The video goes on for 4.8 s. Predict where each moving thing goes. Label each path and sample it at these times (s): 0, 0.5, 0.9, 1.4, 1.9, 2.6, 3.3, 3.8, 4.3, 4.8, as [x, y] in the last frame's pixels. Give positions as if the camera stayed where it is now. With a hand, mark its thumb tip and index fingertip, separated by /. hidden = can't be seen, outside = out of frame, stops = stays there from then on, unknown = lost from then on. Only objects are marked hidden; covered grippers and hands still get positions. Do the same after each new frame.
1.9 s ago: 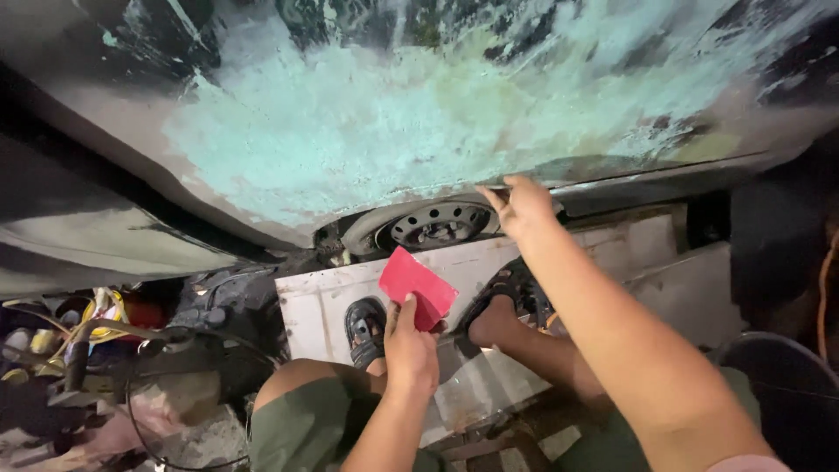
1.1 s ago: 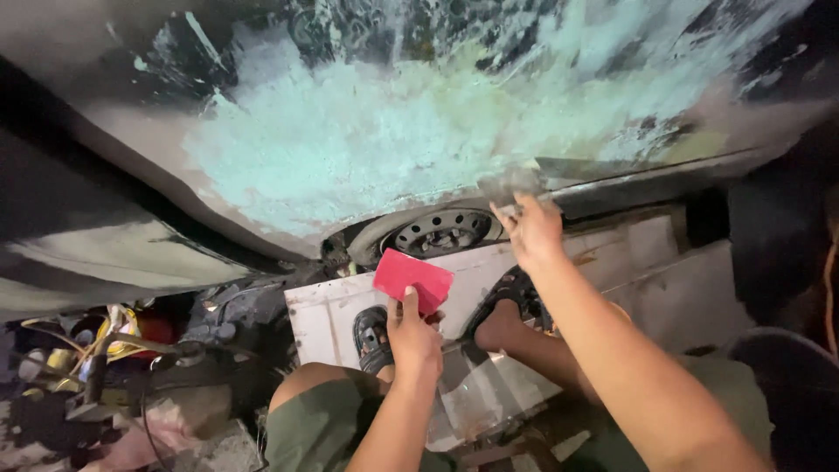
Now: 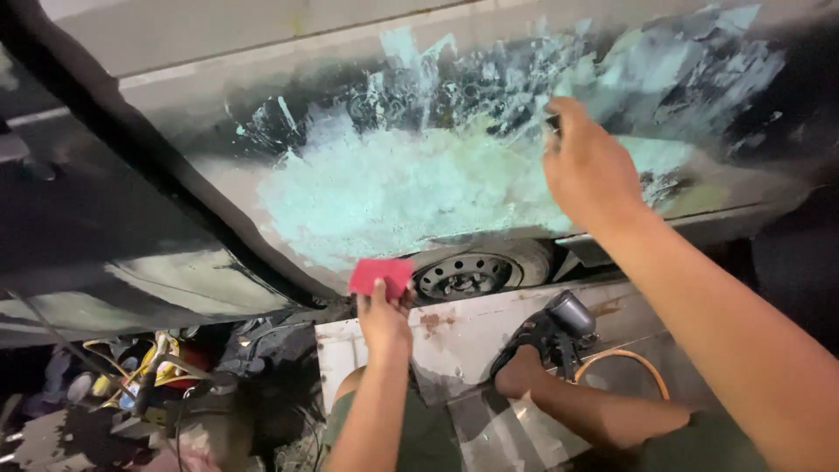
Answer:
red plastic spreader: [380, 277] [409, 300] [410, 294] [493, 307] [528, 342] [490, 351] [480, 360] [454, 365] [451, 378] [438, 371]
wide metal putty scraper: [553, 122] [508, 161] [513, 259] [570, 336] [577, 317] [551, 340] [565, 337] [564, 365] [514, 357] [507, 349]
left hand: [378, 279]/[373, 275] [404, 307]/[401, 306] [410, 297]/[396, 294] [490, 321]/[492, 307] [521, 365]/[512, 368] [483, 364]/[486, 367] [463, 374]/[460, 367] [433, 370]/[460, 358] [443, 355]/[454, 359] [474, 389]/[442, 361]
right hand: [547, 146]/[548, 122] [505, 176]/[482, 152] [514, 268]/[509, 246] [582, 339]/[589, 335] [582, 322]/[590, 312] [558, 346]/[558, 330] [580, 352]/[580, 343] [567, 371]/[569, 350] [515, 338]/[523, 334] [506, 327]/[516, 325]

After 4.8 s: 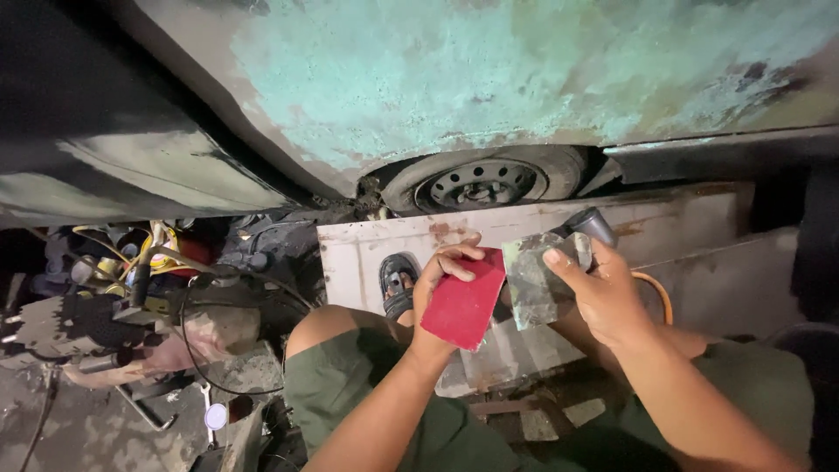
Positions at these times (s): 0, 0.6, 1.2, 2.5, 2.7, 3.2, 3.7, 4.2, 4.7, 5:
red plastic spreader: [464, 298] [462, 292] [472, 300] [490, 258] [506, 284] [515, 296] [501, 274] [509, 259] [550, 262] [502, 274]
wide metal putty scraper: [545, 278] [533, 362] [533, 357] [576, 301] [592, 298] [585, 283] [546, 291] [566, 291] [616, 245] [628, 249]
left hand: [506, 322]/[468, 286] [465, 270]/[465, 278] [483, 283]/[476, 292] [497, 285]/[477, 263] [496, 297]/[501, 281] [506, 308]/[502, 286] [493, 290]/[495, 281] [499, 293]/[491, 269] [504, 294]/[515, 278] [492, 286]/[495, 276]
right hand: [549, 253]/[560, 251] [545, 355]/[560, 340] [530, 355]/[556, 356] [577, 300]/[590, 295] [594, 289]/[612, 281] [593, 299]/[600, 277] [574, 323]/[546, 309] [585, 291]/[589, 294] [634, 242]/[643, 244] [656, 260]/[662, 256]

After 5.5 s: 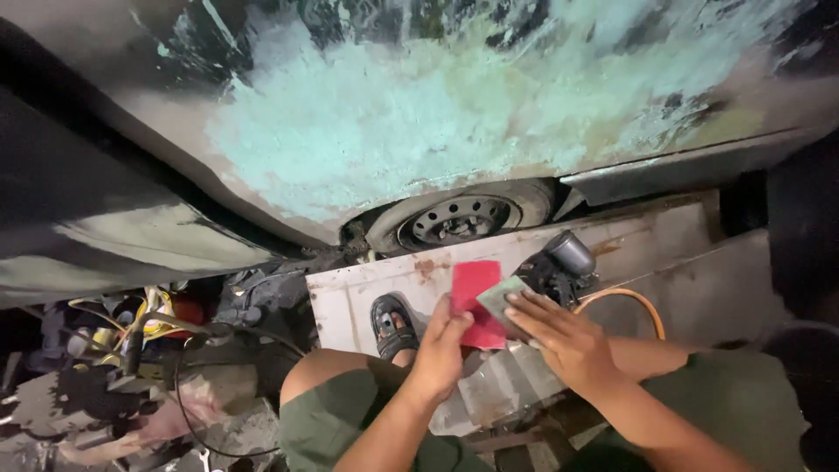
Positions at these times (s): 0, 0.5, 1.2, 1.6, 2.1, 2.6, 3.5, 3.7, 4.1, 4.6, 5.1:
red plastic spreader: [477, 303] [480, 290] [478, 295] [483, 284] [488, 276] [480, 266] [475, 257] [474, 261] [479, 262] [495, 296] [486, 293]
wide metal putty scraper: [511, 304] [541, 301] [628, 229] [628, 177] [649, 143] [611, 183] [591, 191] [591, 181] [594, 245] [573, 278] [534, 307]
left hand: [464, 317]/[471, 299] [475, 320]/[465, 293] [473, 319]/[467, 301] [479, 301]/[475, 295] [483, 295]/[476, 278] [480, 280]/[474, 280] [473, 276]/[469, 279] [475, 279]/[469, 282] [477, 274]/[469, 266] [483, 308]/[492, 306] [477, 300]/[482, 304]
right hand: [538, 329]/[513, 311] [555, 296]/[552, 291] [640, 239]/[644, 238] [646, 193]/[644, 179] [664, 152]/[667, 137] [625, 197]/[626, 179] [590, 201]/[592, 194] [590, 190]/[587, 180] [600, 256]/[605, 253] [582, 313]/[595, 313] [545, 329]/[535, 304]

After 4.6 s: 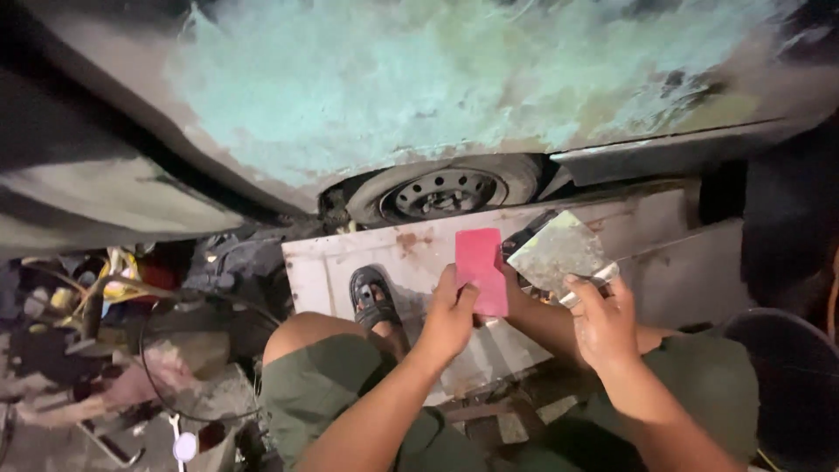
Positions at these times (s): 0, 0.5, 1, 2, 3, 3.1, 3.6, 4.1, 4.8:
red plastic spreader: [481, 271] [473, 269] [456, 259] [492, 278] [455, 259] [465, 259] [502, 267] [471, 288] [440, 268]
wide metal putty scraper: [561, 257] [521, 284] [506, 295] [595, 242] [530, 284] [526, 282] [542, 266] [547, 268] [532, 290]
left hand: [469, 283]/[478, 281] [464, 275]/[468, 279] [449, 271]/[454, 274] [470, 305]/[470, 286] [447, 286]/[447, 274] [454, 290]/[452, 276] [465, 302]/[478, 280] [456, 294]/[465, 289] [437, 293]/[434, 293]
right hand: [568, 292]/[581, 292] [531, 306]/[522, 281] [530, 320]/[507, 295] [604, 265]/[614, 260] [544, 300]/[554, 302] [543, 298]/[561, 308] [550, 279]/[561, 281] [555, 292]/[548, 274] [540, 314]/[547, 325]

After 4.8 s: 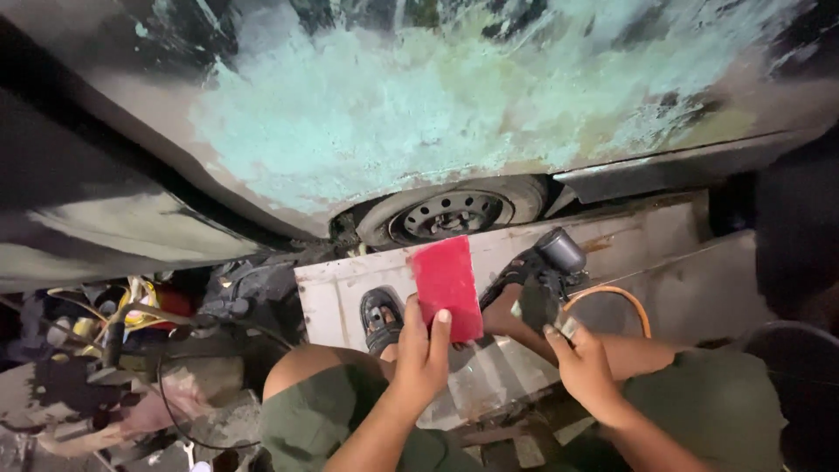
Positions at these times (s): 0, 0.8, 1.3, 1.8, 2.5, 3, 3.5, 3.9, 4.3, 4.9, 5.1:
red plastic spreader: [447, 288] [515, 309] [451, 269] [407, 218] [395, 222] [377, 221] [362, 193] [362, 228] [339, 204] [303, 200] [260, 188]
wide metal putty scraper: [540, 308] [569, 305] [598, 301] [587, 326] [575, 330] [570, 327] [576, 335] [573, 336] [573, 342] [575, 343] [567, 339]
left hand: [445, 314]/[442, 314] [489, 340]/[489, 317] [451, 281]/[450, 272] [418, 215]/[396, 215] [404, 217]/[387, 220] [391, 217]/[372, 216] [374, 195]/[349, 190] [372, 224]/[356, 224] [349, 204]/[330, 199] [311, 196]/[295, 191] [281, 194]/[249, 186]
right hand: [550, 332]/[558, 342] [572, 323]/[567, 311] [609, 326]/[613, 335] [599, 340]/[599, 343] [584, 340]/[583, 331] [583, 337]/[580, 332] [587, 336]/[587, 341] [584, 336]/[591, 342] [585, 341]/[587, 352] [588, 342]/[590, 349] [577, 344]/[580, 353]

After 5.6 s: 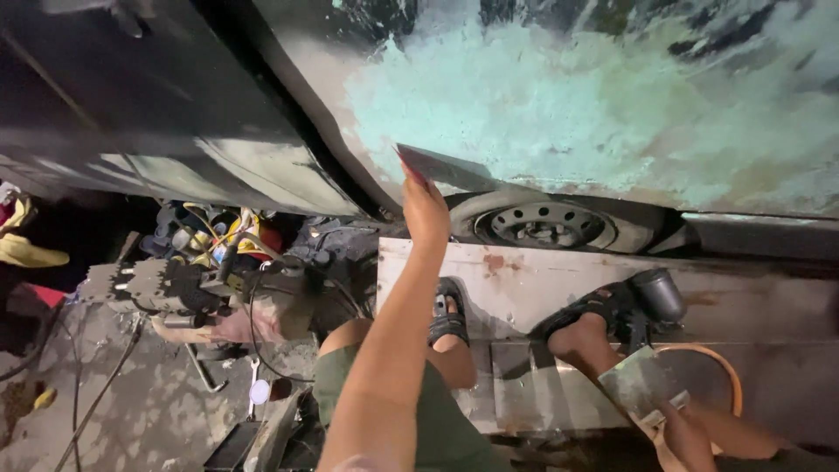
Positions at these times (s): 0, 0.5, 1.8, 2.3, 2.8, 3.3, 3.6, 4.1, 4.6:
red plastic spreader: [417, 164] [496, 209] [513, 269] [570, 326] [593, 379] [562, 334] [574, 357] [578, 359] [558, 334]
wide metal putty scraper: [642, 388] [641, 389] [639, 369] [636, 361] [656, 341] [652, 372] [650, 364] [676, 347] [655, 376]
left hand: [433, 183]/[406, 163] [490, 236]/[490, 202] [516, 284]/[518, 278] [576, 344]/[572, 352] [598, 398]/[590, 360] [570, 350]/[571, 351] [578, 380]/[567, 381] [552, 358]/[578, 339] [535, 322]/[568, 317]
right hand: [660, 388]/[669, 393] [651, 386]/[656, 398] [650, 406]/[650, 382] [653, 361]/[651, 360] [681, 343]/[676, 326] [687, 424]/[672, 376] [663, 370]/[662, 361] [699, 355]/[702, 350] [660, 368]/[677, 350]

